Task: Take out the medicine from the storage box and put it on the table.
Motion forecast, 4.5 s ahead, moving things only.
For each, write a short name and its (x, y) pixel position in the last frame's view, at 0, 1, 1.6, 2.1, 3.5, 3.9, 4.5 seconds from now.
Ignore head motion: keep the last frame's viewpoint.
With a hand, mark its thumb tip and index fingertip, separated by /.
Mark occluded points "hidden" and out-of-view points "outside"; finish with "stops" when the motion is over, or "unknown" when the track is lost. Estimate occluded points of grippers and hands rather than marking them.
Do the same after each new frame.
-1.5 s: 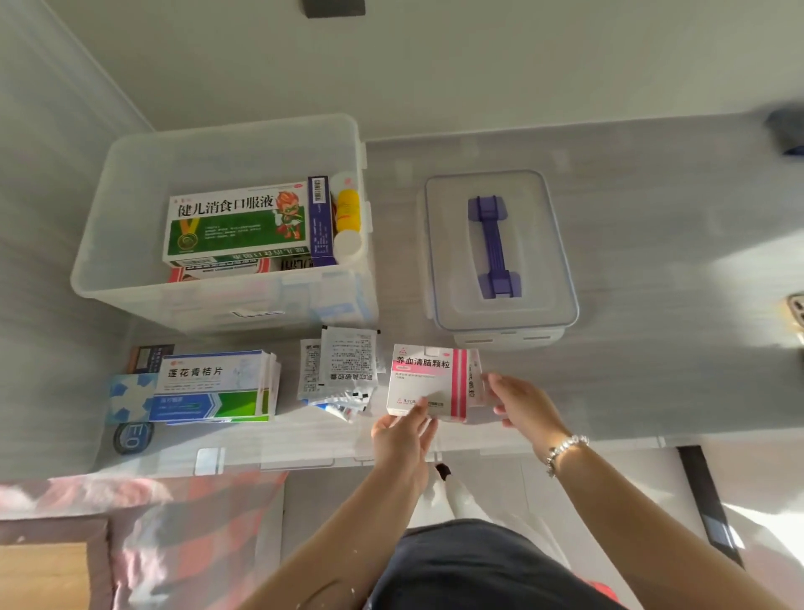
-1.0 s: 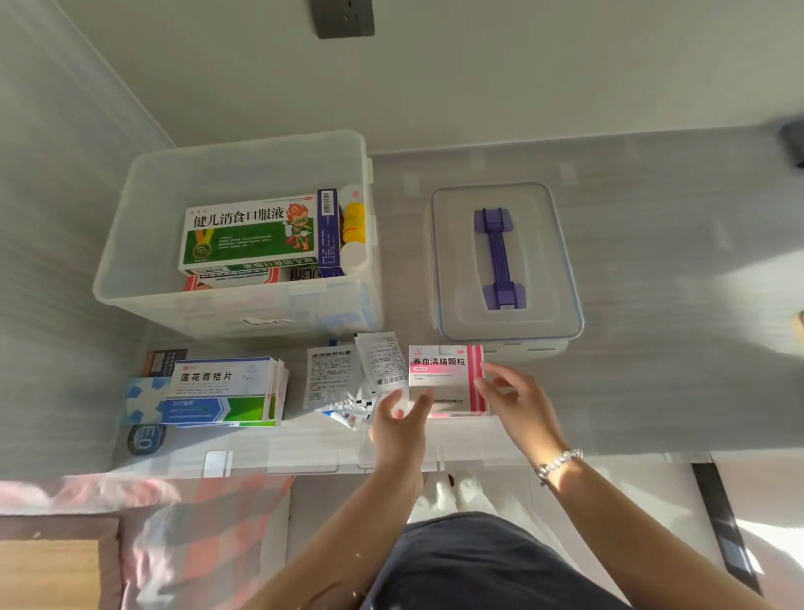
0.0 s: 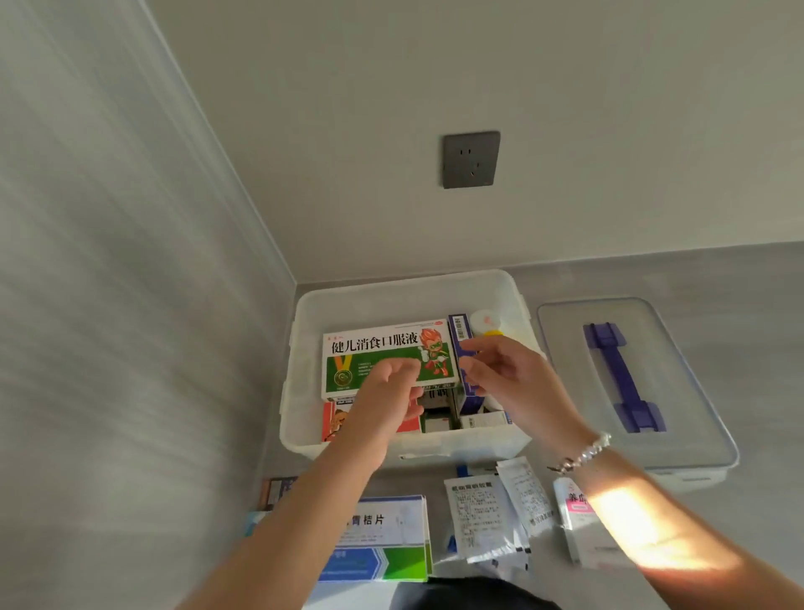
large green and white medicine box with medal and cartoon: (387, 356) (385, 353) (387, 349) (428, 337) (601, 505) (612, 525) (612, 525)
left hand: (416, 359)/(418, 361) (390, 365)/(384, 369) (385, 356)/(383, 360) (423, 363)/(420, 354) (559, 544)/(524, 531) (577, 514)/(575, 508) (429, 390)/(443, 384)
right hand: (460, 360)/(457, 346) (412, 360)/(425, 361) (422, 352)/(446, 332) (488, 348)/(495, 343) (675, 526)/(666, 510) (678, 515)/(674, 488) (504, 398)/(501, 377)

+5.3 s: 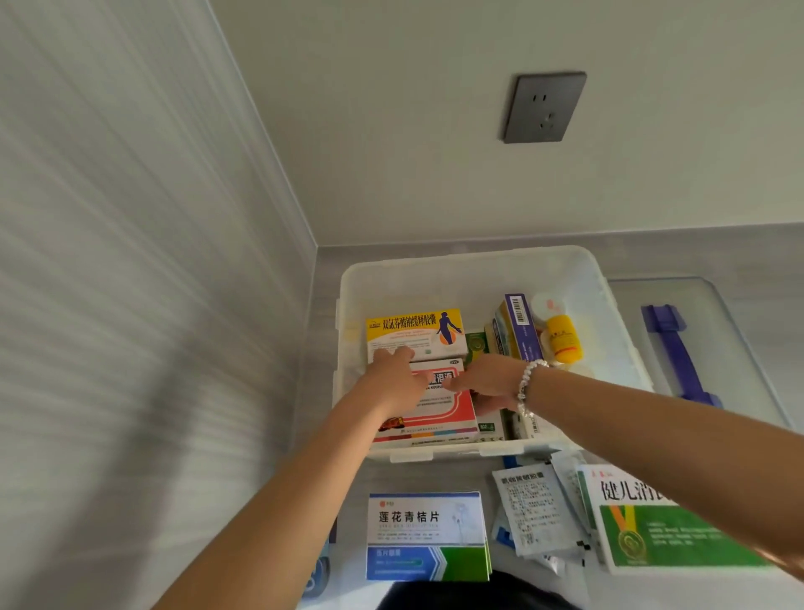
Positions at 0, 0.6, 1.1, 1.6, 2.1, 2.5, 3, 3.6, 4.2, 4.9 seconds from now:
red and white medicine box with cartoon bear: (427, 402) (443, 377) (663, 416) (745, 528) (716, 509) stops
long green and white medicine box: (487, 429) (487, 429) hidden hidden hidden hidden (469, 423) (443, 426) (455, 384) (740, 456)
left hand: (427, 368)/(414, 343) (421, 351)/(405, 325) (610, 387)/(575, 353) (714, 518)/(693, 490) (700, 501)/(680, 470) (693, 452)/(732, 448) (503, 391)/(502, 383) (490, 418)/(488, 404) (506, 364)/(515, 341) (750, 478)/(713, 428)
right hand: (442, 386)/(447, 390) (458, 347)/(461, 355) (751, 388)/(687, 376) (791, 499)/(770, 493) (752, 477)/(743, 456) (746, 457)/(740, 430) (542, 395)/(523, 386) (550, 401)/(529, 410) (556, 400)/(541, 350) outside/(778, 408)

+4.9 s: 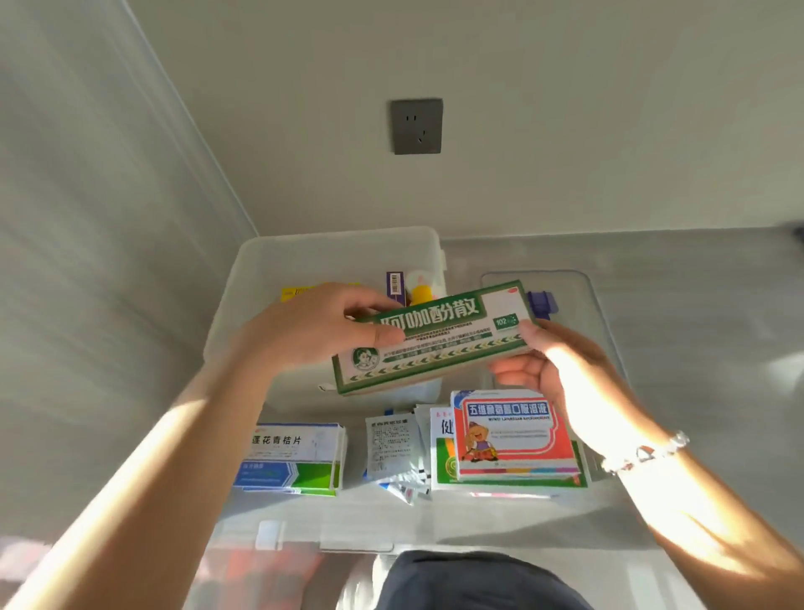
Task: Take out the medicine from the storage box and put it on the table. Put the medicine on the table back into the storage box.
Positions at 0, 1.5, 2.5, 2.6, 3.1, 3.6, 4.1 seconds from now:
long green and white medicine box: (433, 336) (674, 394) (698, 396) stops
left hand: (410, 335)/(415, 316) (693, 393)/(647, 374) (560, 323)/(573, 304) (514, 321)/(525, 303) (356, 307)/(375, 300) (436, 372)/(444, 383) (475, 426)/(473, 418)
right hand: (520, 326)/(496, 319) (755, 402)/(772, 387) (621, 328)/(613, 302) (569, 328)/(562, 299) (388, 315)/(386, 290) (441, 366)/(450, 334) (516, 434)/(543, 394)

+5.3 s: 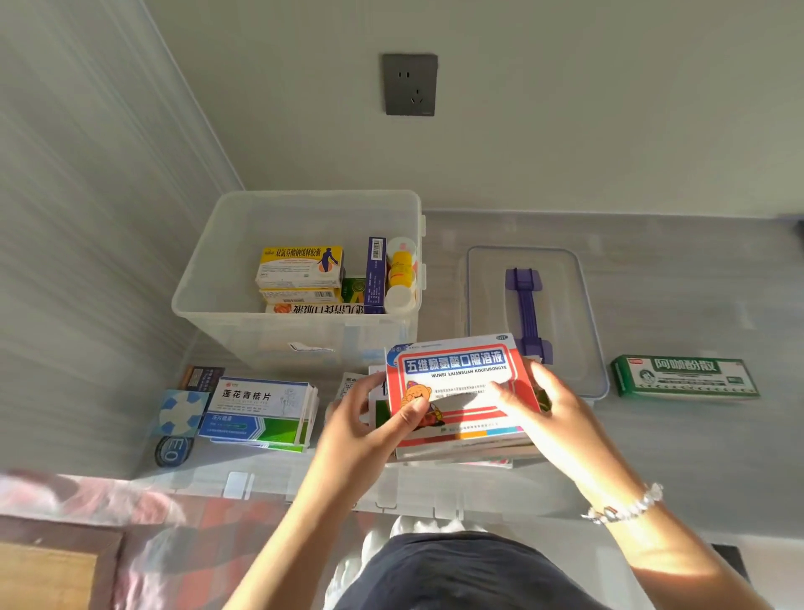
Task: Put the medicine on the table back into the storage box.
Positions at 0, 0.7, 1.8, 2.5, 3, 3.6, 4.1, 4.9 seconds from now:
large green and white medicine box with medal and cartoon: (459, 438) (341, 335) (304, 279) (303, 264) (361, 234) (370, 221) stops
red and white medicine box with cartoon bear: (460, 390) (330, 266) (296, 233) (297, 213) (359, 176) (370, 168) stops
left hand: (426, 402)/(401, 369) (277, 267)/(270, 250) (277, 236)/(277, 234) (256, 213)/(252, 197) (314, 169)/(303, 165) (327, 157)/(300, 161) (259, 314)/(264, 297) (241, 397)/(237, 396)
right hand: (484, 382)/(494, 363) (356, 256)/(364, 243) (311, 234)/(349, 226) (315, 205)/(366, 208) (393, 171)/(412, 176) (400, 171)/(447, 163) (306, 314)/(303, 292) (284, 404)/(295, 396)

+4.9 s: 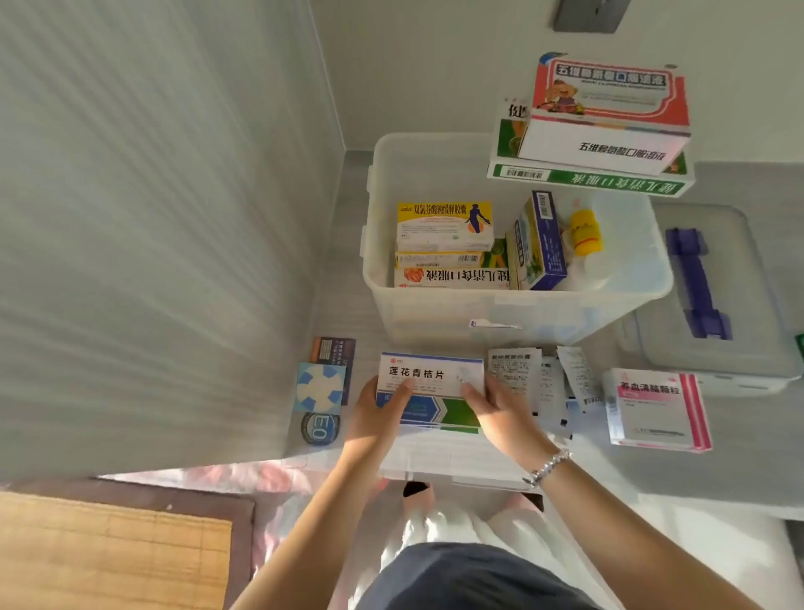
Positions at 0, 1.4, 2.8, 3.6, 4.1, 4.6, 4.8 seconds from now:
white, blue and green medicine box: (430, 391) (434, 382) (456, 253) (438, 303) (431, 282) stops
small white box with green end and calligraphy: hidden hidden (351, 212) (371, 194) (399, 203) (455, 247) (447, 282)
left hand: (411, 378)/(400, 375) (394, 371)/(399, 355) (314, 216)/(304, 210) (329, 201)/(321, 183) (359, 193)/(348, 168) (408, 208)/(386, 177) (385, 219)/(358, 195)
right hand: (459, 385)/(458, 374) (475, 381)/(483, 360) (467, 249)/(472, 268) (453, 283)/(463, 300) (477, 208)/(464, 226) (492, 239)/(485, 239) (472, 272)/(472, 270)

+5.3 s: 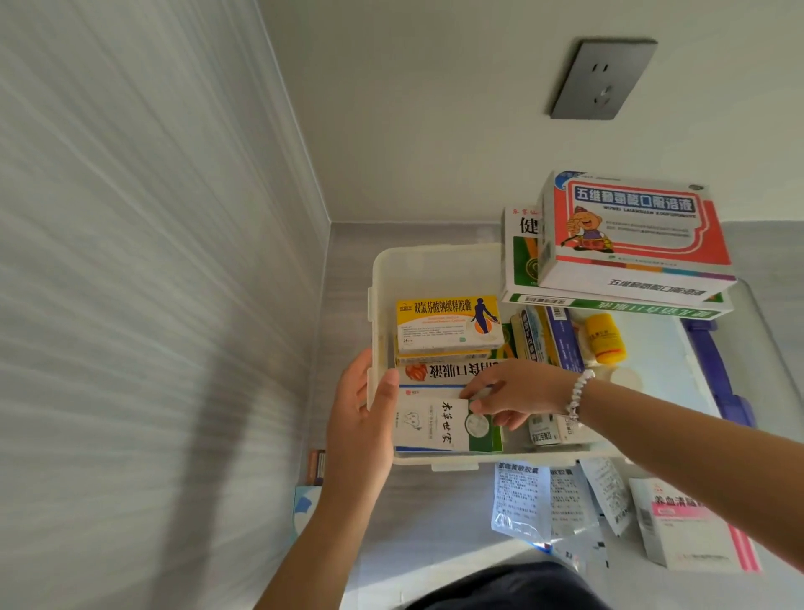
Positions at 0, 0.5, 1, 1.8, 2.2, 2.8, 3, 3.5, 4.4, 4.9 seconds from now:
large green and white medicine box with medal and cartoon: (613, 299) (613, 299) (601, 300) (500, 377) (474, 363) (478, 366) (473, 367) (472, 367) stops
red and white medicine box with cartoon bear: (637, 231) (637, 231) (636, 232) (508, 313) (471, 312) (468, 316) (473, 321) (475, 323) (477, 330) (477, 330)
small white box with green end and calligraphy: (446, 424) (475, 421) stops
left hand: (398, 373)/(389, 346) (467, 339)/(447, 299) (617, 221)/(507, 249) (470, 330)/(450, 331) (443, 323)/(437, 339) (448, 336)/(446, 343) (453, 340)/(446, 343) (456, 341)/(451, 339) (659, 535)/(674, 550) (628, 507)/(598, 482)
right hand: (469, 407)/(458, 395) (565, 358)/(547, 345) (714, 281)/(708, 286) (555, 337)/(554, 327) (509, 325)/(513, 313) (509, 323)/(540, 352) (508, 333)/(526, 337) (507, 341)/(512, 319) (739, 557)/(738, 546) (694, 547)/(692, 520)

